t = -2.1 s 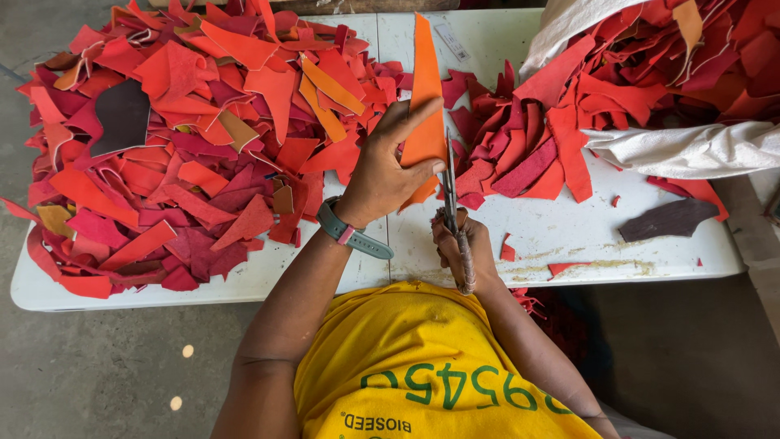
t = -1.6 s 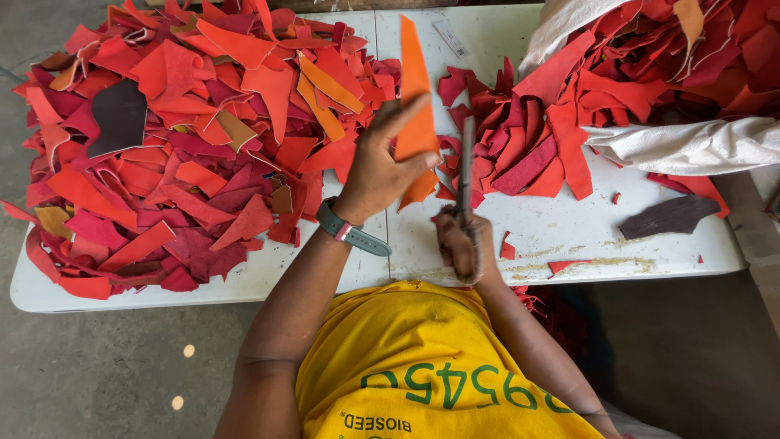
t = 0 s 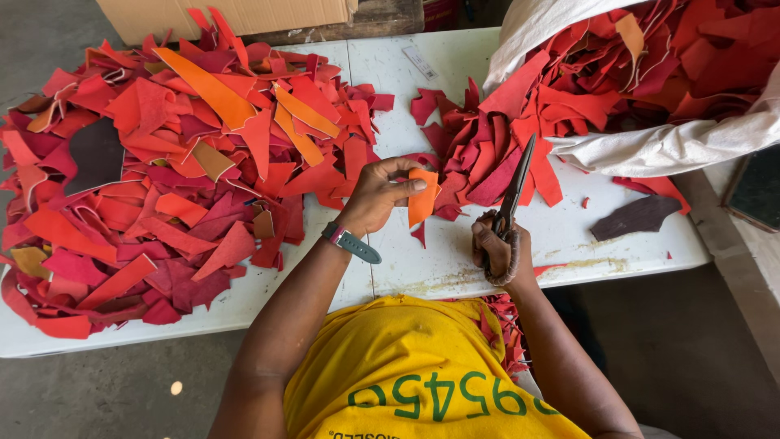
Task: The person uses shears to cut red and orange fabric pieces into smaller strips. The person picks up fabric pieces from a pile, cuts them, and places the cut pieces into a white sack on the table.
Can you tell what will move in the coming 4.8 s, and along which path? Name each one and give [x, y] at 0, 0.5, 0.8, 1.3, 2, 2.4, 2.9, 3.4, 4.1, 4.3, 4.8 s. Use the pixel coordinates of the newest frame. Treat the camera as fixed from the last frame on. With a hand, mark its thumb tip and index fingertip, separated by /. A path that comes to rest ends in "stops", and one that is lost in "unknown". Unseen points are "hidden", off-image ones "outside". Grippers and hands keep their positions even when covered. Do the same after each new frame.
metal shears with wrapped handles: [507, 210] [491, 200] [474, 203] [490, 195] [485, 196] [484, 196] [500, 149] [523, 137] stops
small orange fabric piece: [422, 196] [440, 201] [435, 217] [428, 203] [410, 214] [431, 244] [440, 220] [478, 196] [449, 215] [449, 213] [470, 206]
left hand: [420, 184]/[420, 173] [441, 202]/[427, 195] [435, 215]/[422, 200] [414, 210]/[433, 176] [405, 227]/[414, 189] [427, 249]/[445, 202] [424, 233]/[422, 193] [408, 227]/[412, 199] [431, 215]/[428, 201] [432, 212]/[430, 197] [431, 202]/[430, 188]
right hand: [478, 225]/[479, 235] [441, 227]/[450, 231] [440, 241]/[450, 242] [443, 239]/[457, 225] [446, 231]/[451, 224] [445, 234]/[455, 222] [461, 191]/[476, 176] [477, 174]/[492, 163] [477, 186]/[497, 176] [476, 185]/[496, 173] [486, 185]/[501, 178]

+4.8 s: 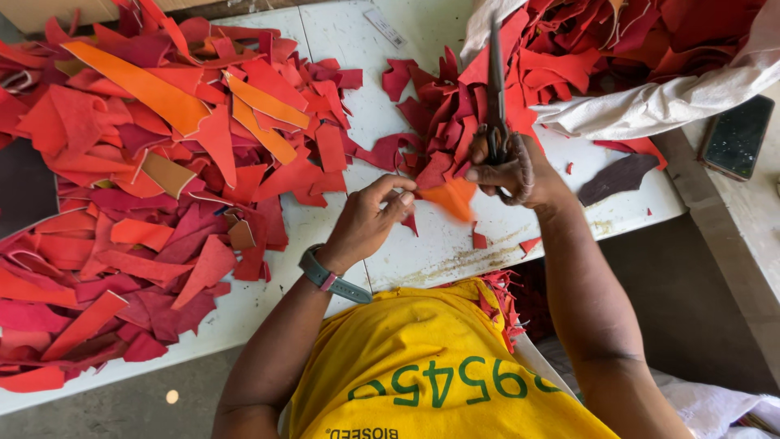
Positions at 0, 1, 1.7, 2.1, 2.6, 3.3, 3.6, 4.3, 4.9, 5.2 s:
metal shears with wrapped handles: [497, 124] [558, 198] [464, 180] [469, 170] [481, 162] [497, 158] [457, 195] [414, 210] [420, 203] [423, 203]
notched crimson fabric piece: [386, 151] [416, 144] [407, 200] [432, 211] [427, 201] [400, 200] [363, 169] [361, 153] [362, 147] [375, 160]
left hand: [409, 200]/[407, 184] [412, 152]/[402, 129] [408, 191]/[390, 173] [425, 222]/[407, 176] [425, 222]/[416, 184] [408, 216]/[416, 182] [375, 185]/[372, 137] [377, 168]/[361, 103] [382, 167]/[370, 103] [392, 178]/[381, 114]
right hand: [465, 176]/[480, 166] [535, 219]/[534, 220] [412, 208]/[432, 199] [441, 190]/[444, 184] [449, 183]/[450, 178] [444, 190]/[453, 186] [433, 219]/[440, 233] [404, 242]/[401, 231] [408, 231]/[415, 242] [412, 231]/[413, 231]

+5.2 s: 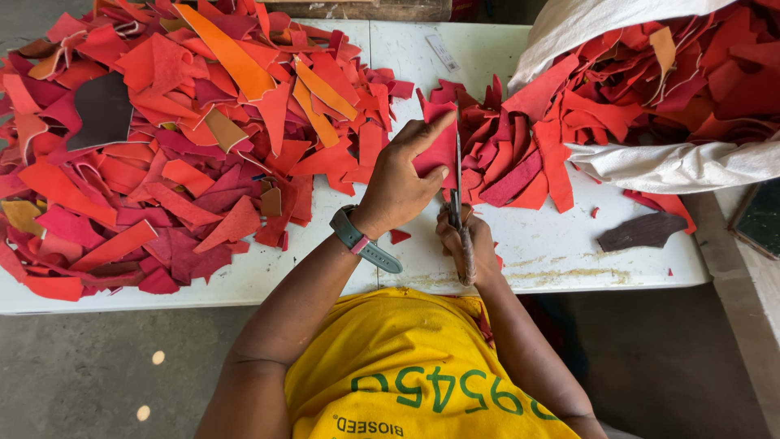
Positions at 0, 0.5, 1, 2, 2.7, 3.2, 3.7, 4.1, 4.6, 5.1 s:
metal shears with wrapped handles: [458, 205] [460, 205] [470, 203] [595, 220] [590, 225] [597, 221] [585, 216] [589, 212] [587, 213] [585, 222]
notched crimson fabric piece: [438, 143] [442, 153] [454, 169] [261, 21] [235, 24] stops
jagged red fabric piece: hidden hidden hidden [465, 186] [465, 186] [482, 182] [460, 165] [447, 160] [413, 171] [417, 163]
left hand: [443, 168]/[451, 104] [449, 179]/[452, 112] [455, 199]/[463, 134] [291, 74]/[293, 18] [446, 268]/[452, 211] [465, 199]/[486, 192] [444, 138]/[442, 128] [436, 169]/[426, 133] [415, 192]/[414, 165] [415, 186]/[396, 133]
right hand: [443, 229]/[443, 230] [442, 222]/[444, 230] [451, 220]/[453, 227] [569, 221]/[564, 238] [568, 221]/[560, 232] [572, 220]/[564, 230] [561, 215]/[554, 225] stops

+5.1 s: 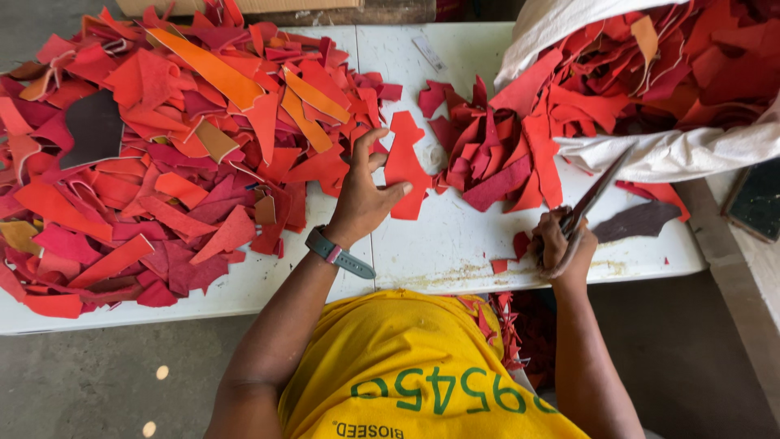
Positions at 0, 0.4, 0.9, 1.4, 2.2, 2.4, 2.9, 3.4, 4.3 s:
metal shears with wrapped handles: [576, 216] [469, 216] [445, 214] [448, 210] [444, 214] [450, 211] [459, 205] [459, 203] [465, 201]
jagged red fabric piece: [406, 166] [415, 126] [426, 118] [434, 116] [430, 130] [437, 145] [445, 168] [443, 185] [449, 206]
left hand: [405, 188]/[384, 138] [417, 160]/[415, 116] [425, 158]/[427, 105] [430, 159]/[434, 104] [430, 168]/[432, 111] [434, 184]/[440, 129] [437, 182]/[447, 131] [436, 195]/[449, 137] [439, 213]/[448, 157]
right hand: [549, 214]/[545, 223] [455, 243]/[451, 242] [430, 240]/[424, 226] [430, 230]/[432, 239] [428, 233]/[427, 237] [427, 225]/[427, 231] [430, 223]/[431, 237] [437, 219]/[432, 229] [440, 225]/[428, 221]

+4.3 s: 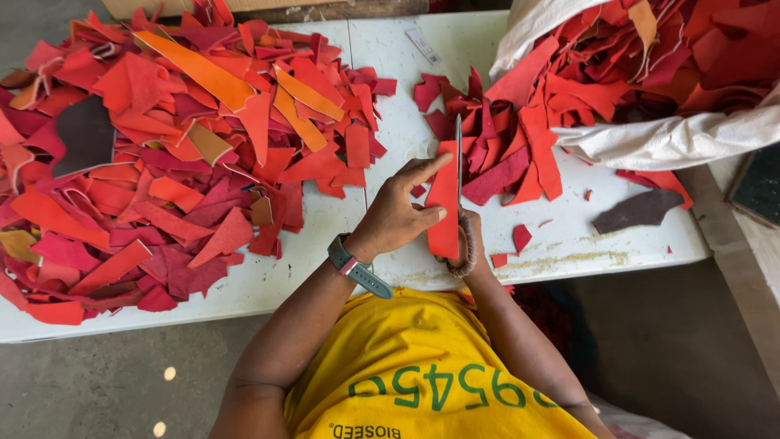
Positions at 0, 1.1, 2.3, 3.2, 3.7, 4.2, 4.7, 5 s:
metal shears with wrapped handles: [461, 195] [582, 200] [608, 199] [596, 195] [529, 202] [442, 202] [440, 200] [444, 207]
jagged red fabric piece: [445, 201] [307, 96] stops
magenta fabric strip: [496, 177] [496, 177] [434, 239] [419, 157] [411, 132] [414, 120] [412, 124] [425, 150]
left hand: [434, 208]/[441, 151] outside/[560, 417] [423, 216]/[439, 206] [415, 170]/[423, 150] [415, 168]/[416, 129] [419, 154]/[419, 112] [420, 152]/[419, 113] [426, 168]/[430, 125]
right hand: [436, 220]/[424, 216] [559, 205]/[554, 215] [584, 203]/[574, 215] [568, 202]/[562, 214] [504, 221]/[498, 233] [424, 230]/[420, 223] [429, 228]/[429, 237] [425, 230]/[418, 230]

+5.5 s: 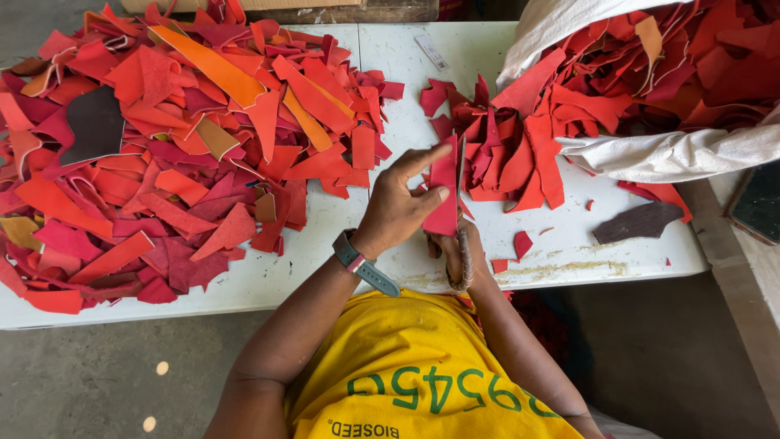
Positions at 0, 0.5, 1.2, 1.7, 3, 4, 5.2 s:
metal shears with wrapped handles: [459, 205] [480, 200] [595, 209] [596, 208] [495, 213] [499, 191] [448, 209]
magenta fabric strip: [442, 185] [417, 161] [306, 96] stops
pointed red fabric piece: hidden hidden hidden [485, 160] [465, 197] [442, 170] [430, 143]
left hand: [443, 189]/[448, 143] [420, 159]/[414, 109] [492, 187]/[484, 181] [462, 167]/[458, 160] [453, 200]/[447, 175] [447, 176]/[436, 146] [436, 165]/[439, 121]
right hand: [432, 228]/[429, 234] [458, 216]/[455, 225] [571, 212]/[558, 220] [572, 212]/[562, 224] [478, 233]/[468, 235] [447, 208]/[442, 204] [431, 227]/[430, 231]

